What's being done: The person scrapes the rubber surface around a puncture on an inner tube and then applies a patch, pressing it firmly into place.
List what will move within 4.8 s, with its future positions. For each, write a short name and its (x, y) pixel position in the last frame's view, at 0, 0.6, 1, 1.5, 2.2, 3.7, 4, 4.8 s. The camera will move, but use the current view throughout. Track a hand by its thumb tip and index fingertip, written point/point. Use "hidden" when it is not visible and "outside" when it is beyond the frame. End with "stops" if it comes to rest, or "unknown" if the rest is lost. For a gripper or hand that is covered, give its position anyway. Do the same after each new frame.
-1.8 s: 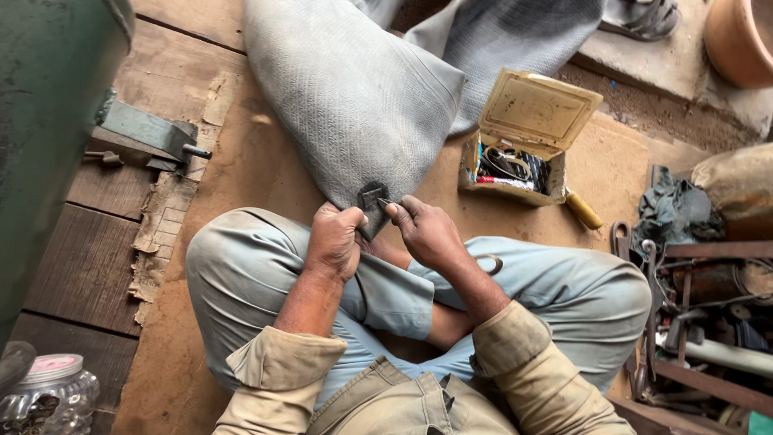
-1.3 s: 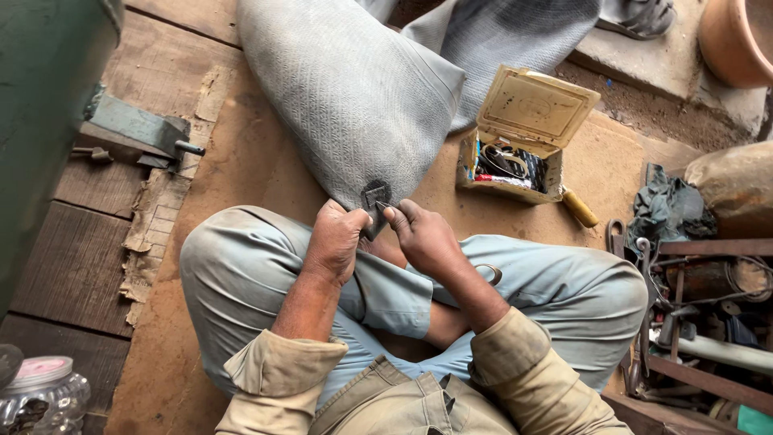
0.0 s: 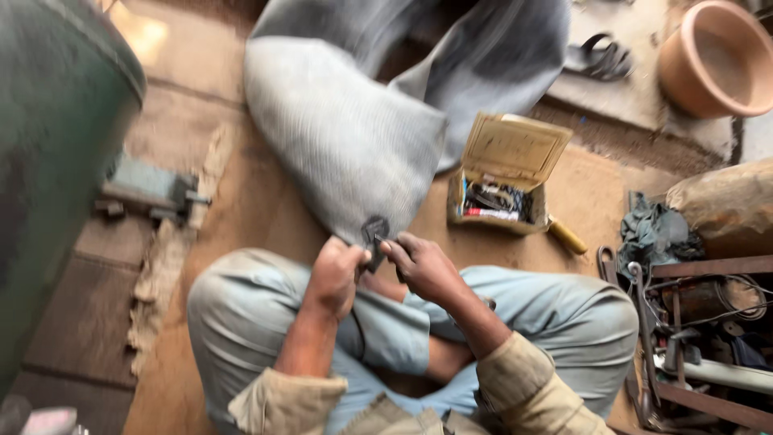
metal scissors with brass handles: (432, 275) (421, 267) (432, 268) (430, 261) (439, 266) (423, 285) (415, 277) (424, 274)
left hand: (364, 248)/(362, 257) (343, 222)/(357, 218) (342, 221)/(357, 220) (347, 224)/(361, 229) (343, 222)/(360, 224) (346, 220)/(360, 217) (340, 219)/(353, 213) (338, 222)/(353, 222)
right hand: (383, 246)/(394, 259) (401, 255)/(402, 257) (382, 247)/(398, 255) (375, 241)/(392, 246) (385, 235)/(392, 250) (397, 234)/(398, 254) (390, 242)/(395, 262) (377, 247)/(389, 264)

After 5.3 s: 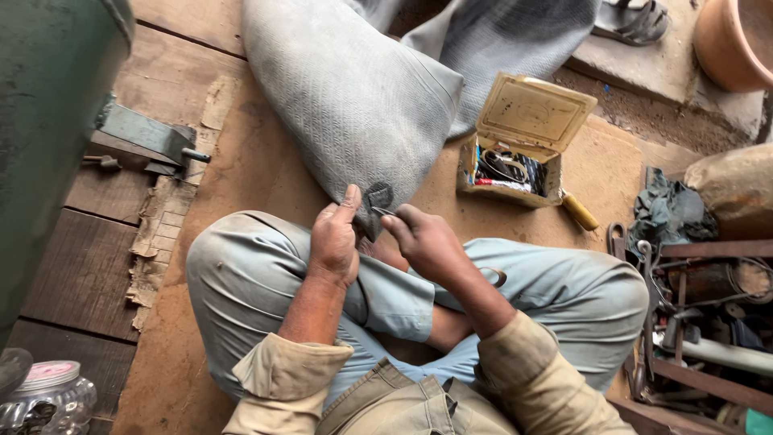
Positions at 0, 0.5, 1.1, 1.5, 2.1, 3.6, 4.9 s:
grey rubber inner tube: (365, 87) (362, 88) (362, 93) (362, 85) (364, 87) (377, 100) (362, 88)
metal scissors with brass handles: (437, 247) (427, 249) (427, 251) (419, 254) (418, 242) (442, 251) (448, 227)
left hand: (349, 187)/(368, 192) (356, 189)/(376, 198) (353, 192)/(370, 205) (369, 220)/(368, 212) (372, 220)/(374, 213) (371, 221)/(371, 210) (376, 219)/(380, 215)
right hand: (382, 219)/(395, 227) (386, 220)/(398, 235) (381, 223)/(393, 233) (394, 219)/(396, 230) (384, 218)/(389, 219) (424, 228)/(422, 231) (393, 210)/(407, 215)

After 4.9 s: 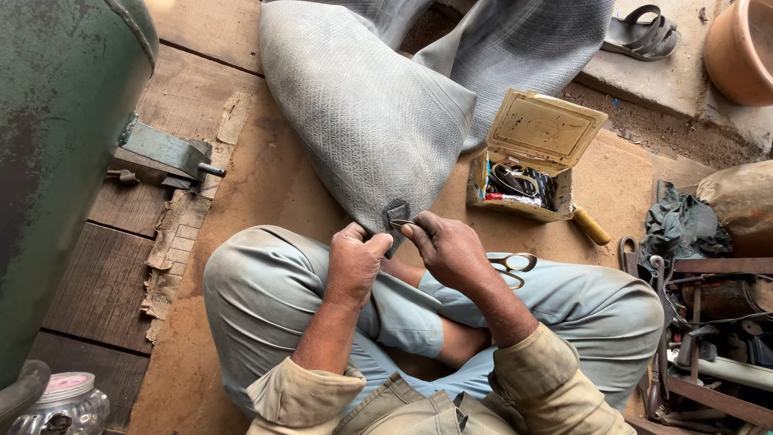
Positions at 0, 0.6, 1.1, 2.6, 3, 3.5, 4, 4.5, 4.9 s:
metal scissors with brass handles: (461, 247) (460, 262) (462, 257) (453, 265) (453, 262) (443, 265) (456, 276) (439, 264) (441, 264)
left hand: (389, 237)/(392, 233) (389, 235)/(393, 227) (392, 236)/(394, 237) (391, 235)/(394, 227) (385, 234)/(386, 220) (380, 234)/(378, 229) (385, 235)/(386, 231) (380, 234)/(379, 221) (380, 233)/(379, 223)
right hand: (405, 229)/(419, 233) (414, 228)/(422, 242) (405, 234)/(421, 240) (412, 231)/(418, 240) (407, 227)/(414, 230) (395, 232)/(402, 231) (393, 234)/(403, 234) (403, 233)/(404, 238) (397, 228)/(402, 232)

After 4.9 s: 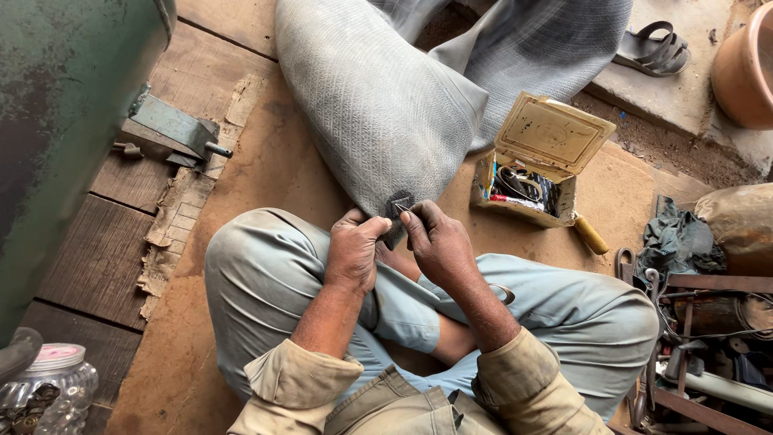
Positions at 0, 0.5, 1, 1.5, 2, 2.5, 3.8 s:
metal scissors with brass handles: (447, 254) (463, 261) (453, 250) (461, 253) (448, 252) (451, 250) (454, 247)

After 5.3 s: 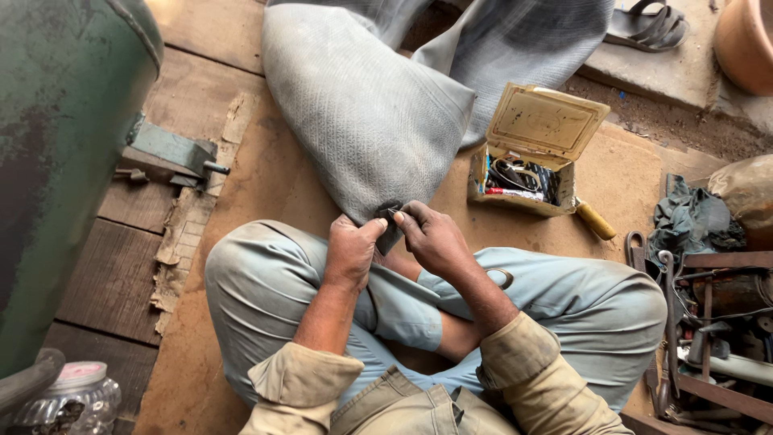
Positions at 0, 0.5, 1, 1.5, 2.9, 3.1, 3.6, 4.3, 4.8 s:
left hand: (382, 219)/(386, 206) (386, 221)/(386, 214) (386, 222)/(388, 217) (385, 222)/(387, 217) (383, 224)/(385, 221) (384, 222)/(388, 222) (384, 224)/(386, 223) (382, 224)/(385, 214) (383, 223)/(385, 223)

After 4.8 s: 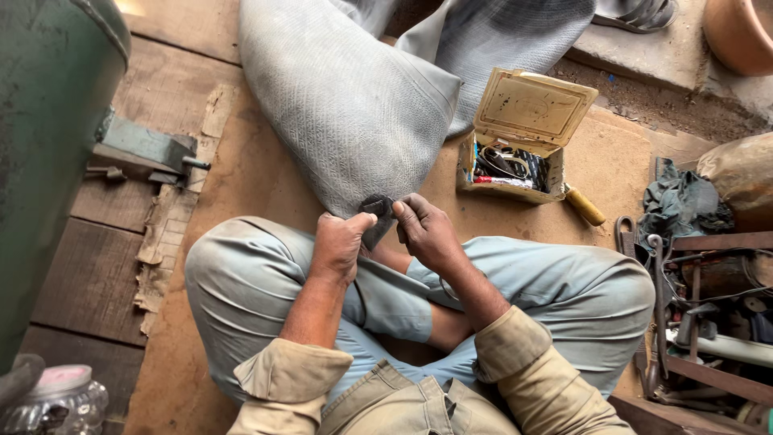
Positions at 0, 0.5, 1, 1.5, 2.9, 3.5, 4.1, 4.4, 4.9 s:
left hand: (374, 215)/(377, 215) (376, 217)/(378, 214) (375, 216)/(378, 207) (375, 216)/(378, 205) (356, 193)/(359, 185) (357, 194)/(364, 190) (355, 193)/(362, 189) stops

